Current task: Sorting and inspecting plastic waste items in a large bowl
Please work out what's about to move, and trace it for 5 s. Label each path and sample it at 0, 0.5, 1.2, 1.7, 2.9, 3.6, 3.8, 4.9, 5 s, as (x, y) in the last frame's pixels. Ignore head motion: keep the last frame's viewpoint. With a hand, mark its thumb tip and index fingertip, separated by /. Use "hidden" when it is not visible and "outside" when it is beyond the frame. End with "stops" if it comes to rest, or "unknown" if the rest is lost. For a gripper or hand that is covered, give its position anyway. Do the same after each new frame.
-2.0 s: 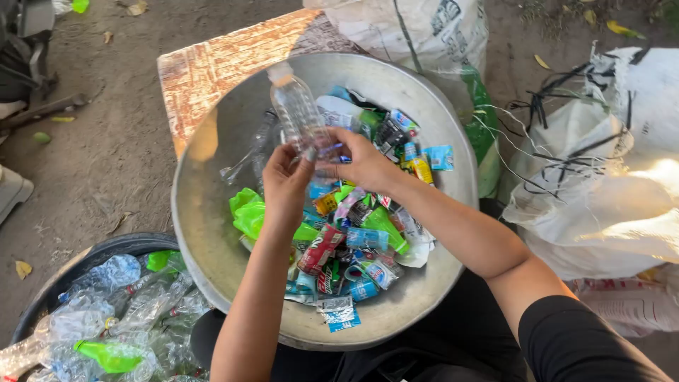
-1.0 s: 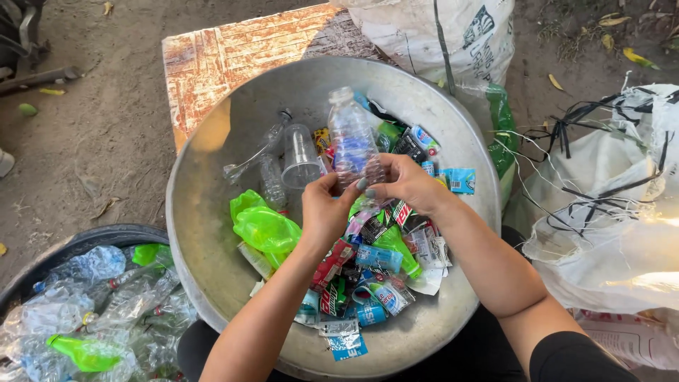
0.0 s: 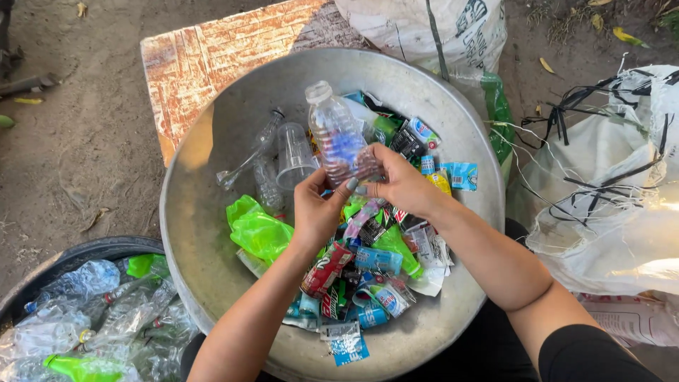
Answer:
clear ribbed plastic bottle: (338, 138) (332, 145) (336, 151) (335, 150) (340, 153) (333, 162) (335, 163) (338, 157) (336, 157)
left hand: (359, 180)/(350, 174) (352, 185)/(339, 181) (351, 186)/(344, 183) (346, 180)/(344, 181) (364, 200)/(353, 177) (355, 194)/(342, 181) (357, 196)/(344, 185) (361, 202)/(345, 181) (362, 199)/(347, 180)
right hand: (352, 188)/(354, 162) (351, 194)/(353, 173) (353, 181)/(355, 179) (352, 173)/(354, 180) (356, 187)/(362, 177) (356, 201)/(359, 192) (358, 202)/(360, 195) (364, 184)/(361, 179) (363, 183)/(359, 177)

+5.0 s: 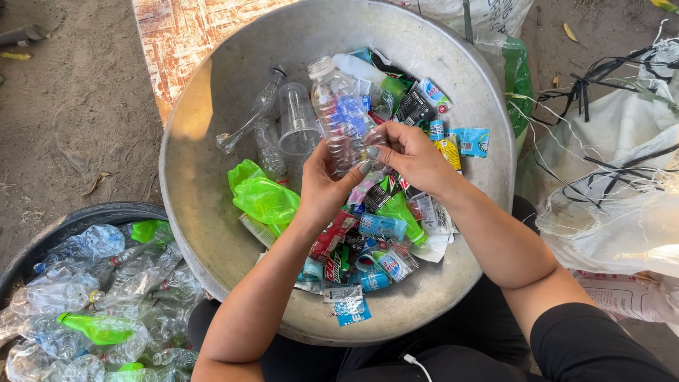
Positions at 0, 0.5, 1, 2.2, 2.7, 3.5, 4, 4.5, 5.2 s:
clear ribbed plastic bottle: (344, 119) (338, 130) (350, 129) (362, 157) (366, 168) (366, 178) (370, 187) (367, 190) (375, 203)
left hand: (370, 165)/(355, 144) (361, 163)/(353, 151) (371, 166)/(361, 148) (371, 163)/(367, 171) (363, 159)/(360, 161) (369, 162)/(363, 173) (356, 156)/(358, 172) (367, 160)/(360, 175) (370, 168)/(366, 187)
right hand: (371, 148)/(367, 142) (365, 163)/(364, 154) (370, 144)/(368, 147) (369, 150)/(370, 164) (366, 153)/(373, 174) (373, 146)/(380, 168) (369, 157)/(379, 177) (370, 158)/(382, 176) (366, 160)/(368, 168)

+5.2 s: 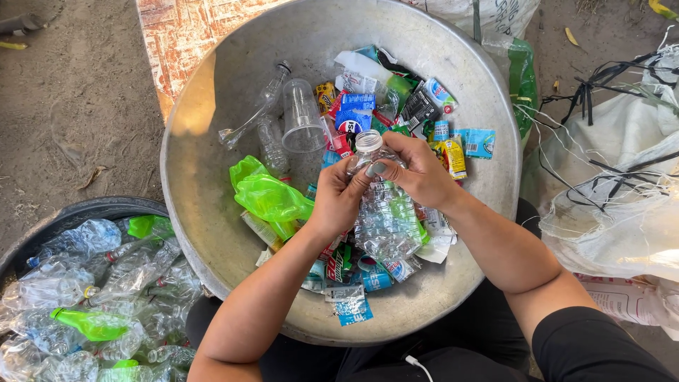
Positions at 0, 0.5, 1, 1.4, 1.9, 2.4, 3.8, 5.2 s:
left hand: (377, 167)/(372, 186) (380, 166)/(375, 188) (371, 160)/(371, 185) (370, 166)/(361, 195) (374, 169)/(368, 196) (367, 164)/(370, 192) (368, 163)/(376, 179) (375, 169)/(378, 164)
right hand: (374, 159)/(375, 167) (372, 157)/(383, 173) (368, 152)/(384, 171) (375, 150)/(380, 172) (385, 158)/(359, 161) (380, 171)/(364, 166) (389, 153)/(361, 166) (380, 155)/(370, 184)

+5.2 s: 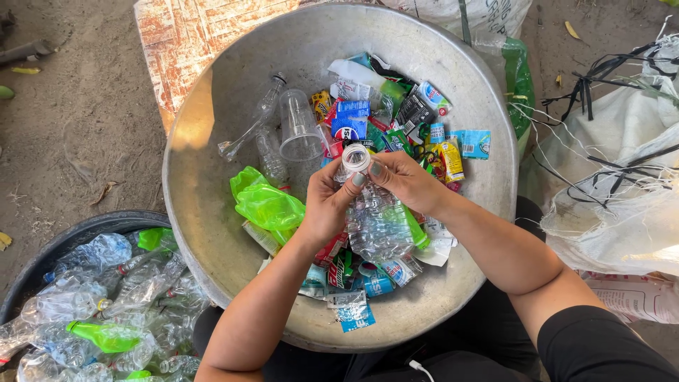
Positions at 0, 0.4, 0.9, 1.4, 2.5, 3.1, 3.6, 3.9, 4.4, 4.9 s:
clear ribbed plastic bottle: (373, 210) (376, 212) (381, 206) (385, 207) (380, 207) (371, 203) (373, 206) (376, 205) (375, 191) (361, 178)
left hand: (365, 176)/(369, 170) (370, 174)/(371, 172) (369, 168)/(367, 177) (369, 169)/(372, 174) (373, 180)/(367, 173) (369, 172)/(363, 165) (360, 166)/(367, 162) (357, 166)/(367, 165) (365, 161)/(365, 187) (346, 153)/(350, 176)
right hand: (371, 161)/(363, 190) (373, 162)/(352, 173) (370, 158)/(347, 168) (369, 159)/(371, 179) (366, 172)/(362, 162) (361, 166)/(363, 173) (363, 172)/(361, 174) (360, 172)/(355, 176) (365, 159)/(364, 166) (359, 166)/(360, 176)

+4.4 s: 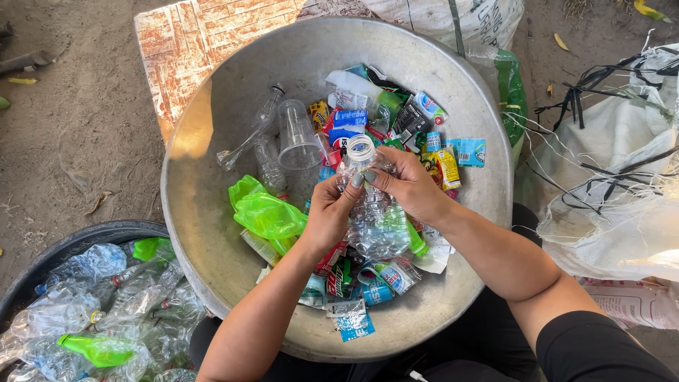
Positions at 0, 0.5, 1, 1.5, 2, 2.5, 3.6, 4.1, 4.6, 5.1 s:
clear ribbed plastic bottle: (372, 202) (358, 188) (365, 168) (361, 168) (349, 158) (359, 148) (356, 146) (357, 146) (371, 156) (366, 183)
left hand: (361, 172)/(362, 197) (343, 164)/(347, 187) (361, 175)/(358, 201) (358, 174)/(359, 200) (347, 170)/(353, 194) (356, 172)/(359, 198) (367, 181)/(362, 200) (367, 179)/(359, 200) (380, 191)/(371, 206) (357, 171)/(350, 206)
right hand: (361, 170)/(361, 177) (356, 176)/(357, 186) (367, 161)/(368, 176) (365, 167)/(357, 179) (356, 170)/(350, 187) (368, 163)/(366, 180) (367, 167)/(359, 179) (374, 186)/(364, 186) (381, 150)/(383, 171) (368, 168)/(377, 193)

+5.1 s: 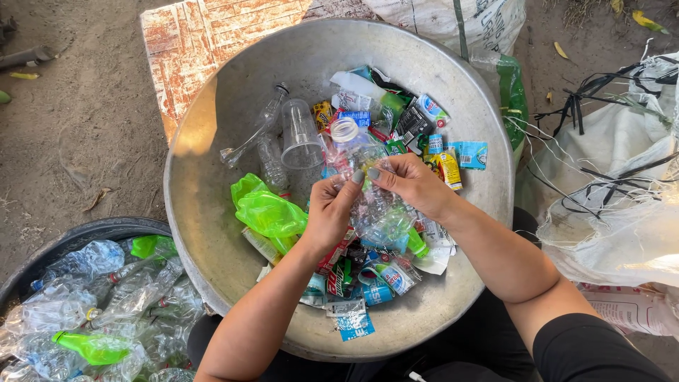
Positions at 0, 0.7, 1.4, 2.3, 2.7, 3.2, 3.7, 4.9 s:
clear ribbed plastic bottle: (369, 185) (379, 197) (380, 204) (383, 209) (378, 215) stops
left hand: (361, 172)/(353, 207) (371, 179)/(361, 219) (367, 177)/(365, 205) (371, 182)/(361, 211) (351, 176)/(373, 175) (362, 181)/(368, 203) (359, 181)/(359, 209) (368, 177)/(363, 198)
right hand: (371, 171)/(379, 195) (376, 160)/(378, 184) (366, 171)/(368, 190) (374, 162)/(371, 171) (370, 169)/(366, 177) (381, 162)/(362, 170) (377, 159)/(369, 176) (382, 158)/(376, 168)

